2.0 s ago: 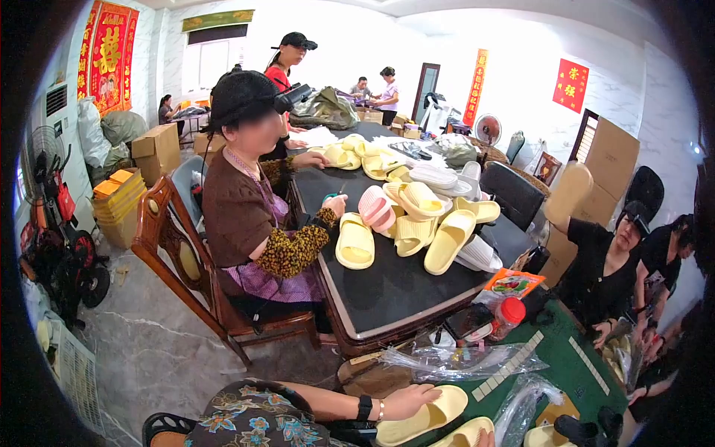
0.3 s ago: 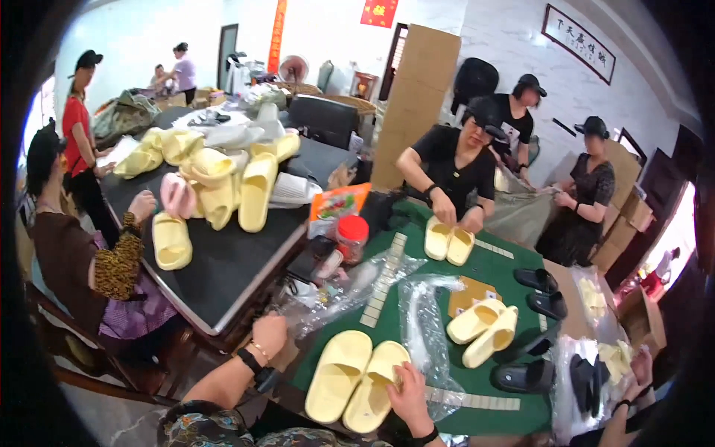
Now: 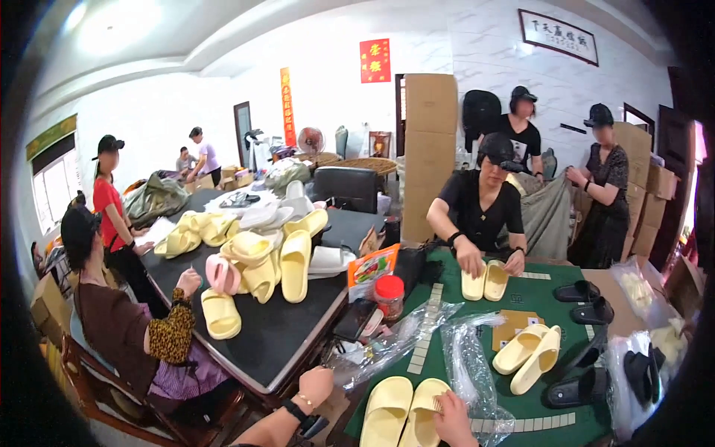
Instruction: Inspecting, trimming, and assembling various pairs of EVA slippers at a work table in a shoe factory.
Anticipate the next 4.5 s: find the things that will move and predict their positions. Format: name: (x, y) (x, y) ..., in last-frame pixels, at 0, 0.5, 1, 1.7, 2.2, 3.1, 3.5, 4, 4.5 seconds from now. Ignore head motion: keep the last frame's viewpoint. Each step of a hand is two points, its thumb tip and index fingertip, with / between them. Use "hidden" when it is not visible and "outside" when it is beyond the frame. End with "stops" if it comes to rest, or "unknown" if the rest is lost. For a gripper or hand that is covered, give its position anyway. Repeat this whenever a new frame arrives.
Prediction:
pale yellow slipper: (426, 416) (425, 417) (423, 416) (408, 420) (408, 420) (408, 420) (408, 420) (413, 423) (423, 426)
left hand: (330, 377)/(328, 380) (320, 376)/(315, 378) (324, 383)/(322, 384) (328, 382)/(325, 382) (328, 379)/(325, 380) (254, 366)/(256, 369) (355, 434)/(354, 429) (365, 422)/(360, 403) (376, 438)/(374, 413)
right hand: (437, 414)/(441, 397) (429, 418)/(434, 399) (428, 411)/(432, 393) (366, 392)/(369, 369) (369, 383)/(372, 363) (381, 378)/(381, 364) (387, 435)/(383, 419) (443, 424)/(446, 413) (441, 430)/(450, 414)

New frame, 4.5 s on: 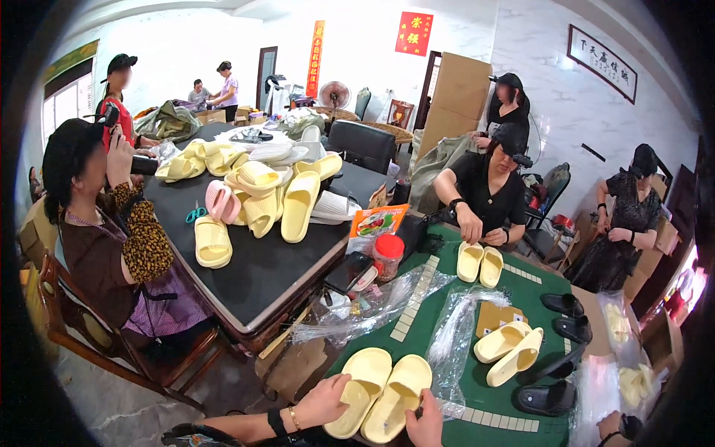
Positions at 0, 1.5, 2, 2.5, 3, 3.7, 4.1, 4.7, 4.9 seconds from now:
pale yellow slipper: (359, 391) (357, 382) (357, 392) (356, 396) (357, 392) (355, 399) (355, 411) stops
thin plastic tag fastener: hidden (367, 422) (346, 443) (374, 402) (378, 380) (389, 364) stops
left hand: (347, 403)/(349, 376) (345, 427)/(356, 421) (324, 431)/(327, 427) (352, 402)/(366, 395) (358, 353)/(349, 356) (355, 355)/(347, 357) (385, 356)/(384, 353) (387, 362)/(386, 363) (388, 362)/(387, 362)
right hand: (413, 407)/(425, 391) (379, 434)/(381, 430) outside (381, 417)/(382, 417) (399, 405)/(398, 395) (420, 371)/(421, 370) (403, 363)/(405, 361) stops

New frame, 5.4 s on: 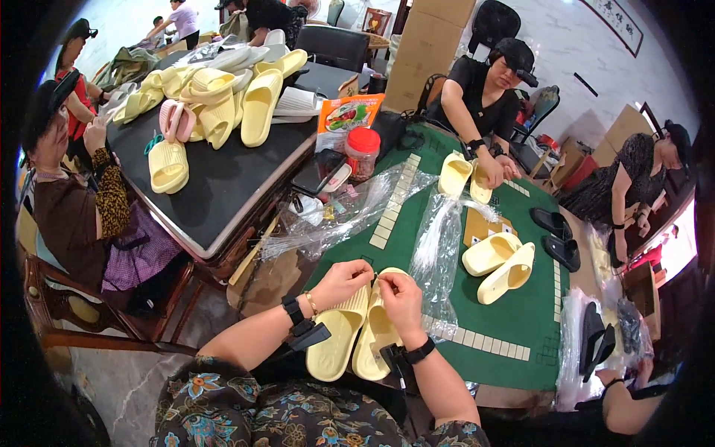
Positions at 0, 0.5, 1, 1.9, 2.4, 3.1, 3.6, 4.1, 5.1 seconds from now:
pale yellow slipper: (337, 332) (337, 332) (337, 332) (337, 332) (337, 332) (338, 322) (332, 317) (334, 319) hidden
pale yellow slipper: (378, 330) (378, 330) (378, 330) (378, 330) (378, 330) (387, 319) (386, 320) (381, 321) hidden
pale yellow slipper: (169, 165) (169, 165) (169, 165) (169, 165) (169, 165) (169, 165) (169, 165) (169, 165) (165, 186)
right hand: (383, 281)/(383, 278) (381, 280)/(380, 277) (391, 278)/(392, 279) (393, 277)/(391, 273) (387, 279)/(385, 275) (368, 325)/(375, 319) (355, 314)/(370, 323) (359, 316)/(380, 323) (534, 275)/(541, 255)

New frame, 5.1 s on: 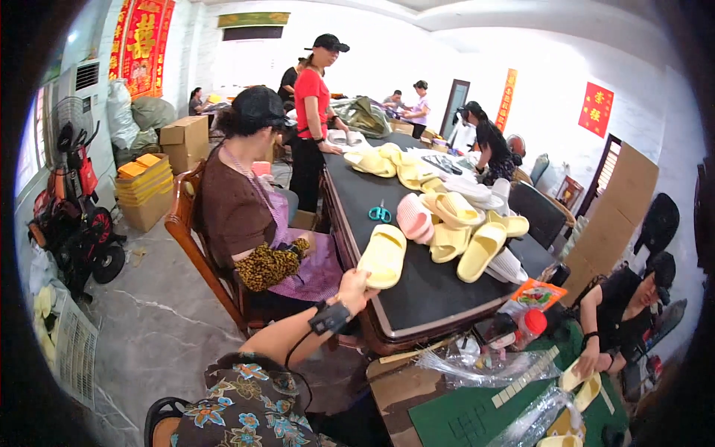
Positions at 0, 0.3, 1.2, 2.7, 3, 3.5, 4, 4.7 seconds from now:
pale yellow slipper: (382, 256) (385, 276) (440, 424) (455, 425) (457, 429) (456, 418) stops
pale yellow slipper: hidden hidden (504, 438) outside outside (472, 444) (483, 441) (483, 441)
left hand: (375, 271)/(378, 267) (361, 296)/(369, 289) (428, 412)/(436, 413) (463, 391)/(466, 375) (441, 430)/(457, 408) (444, 381)/(444, 377) (442, 361)/(438, 360) (447, 359)/(441, 359)

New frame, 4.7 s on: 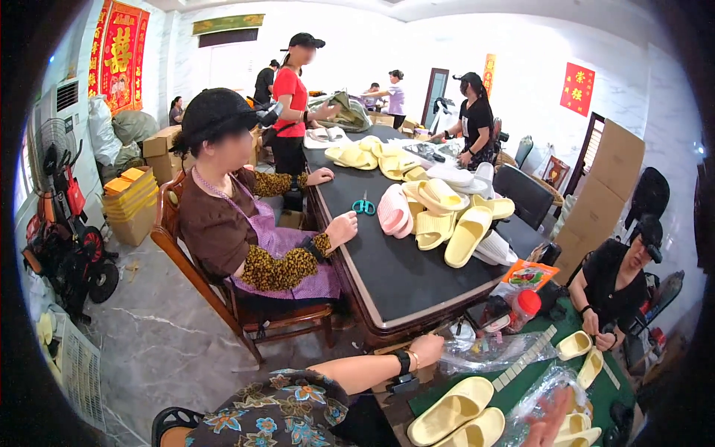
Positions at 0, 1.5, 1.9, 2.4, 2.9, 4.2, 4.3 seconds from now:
left hand: (443, 349)/(436, 349) (438, 302)/(437, 305) (453, 376)/(455, 369) (433, 354)/(430, 353) (434, 374)/(448, 375) outside outside
right hand: (537, 423)/(563, 397) (602, 349)/(620, 311) (455, 385)/(455, 379) (609, 356)/(609, 342) (449, 388)/(434, 392) outside outside

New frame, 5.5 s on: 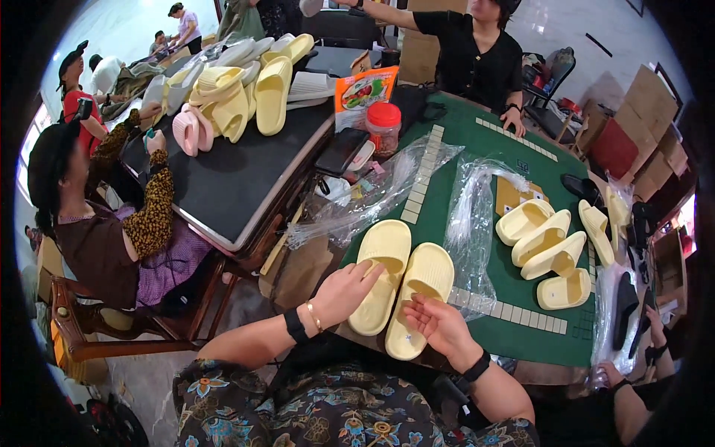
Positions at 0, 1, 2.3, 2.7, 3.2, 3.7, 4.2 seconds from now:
pale yellow slipper: (380, 275) (370, 277) (377, 294) (369, 289) stops
pale yellow slipper: (419, 299) (419, 299) (417, 324) (412, 318) stops
thin plastic tag fastener: (400, 293) hidden hidden hidden (400, 268) (398, 271) (402, 263)
left hand: (365, 286)/(379, 270) (384, 305)/(391, 288) (398, 306)/(397, 300) (384, 294)/(383, 290) (387, 303)/(386, 293) (379, 316)/(370, 313) (389, 298)/(389, 287)
right hand: (426, 302)/(414, 298) (432, 292)/(433, 273) (417, 278)/(417, 266) (410, 260)/(409, 251) (409, 262)/(408, 252) (409, 267)/(407, 263) (412, 257)/(408, 255)

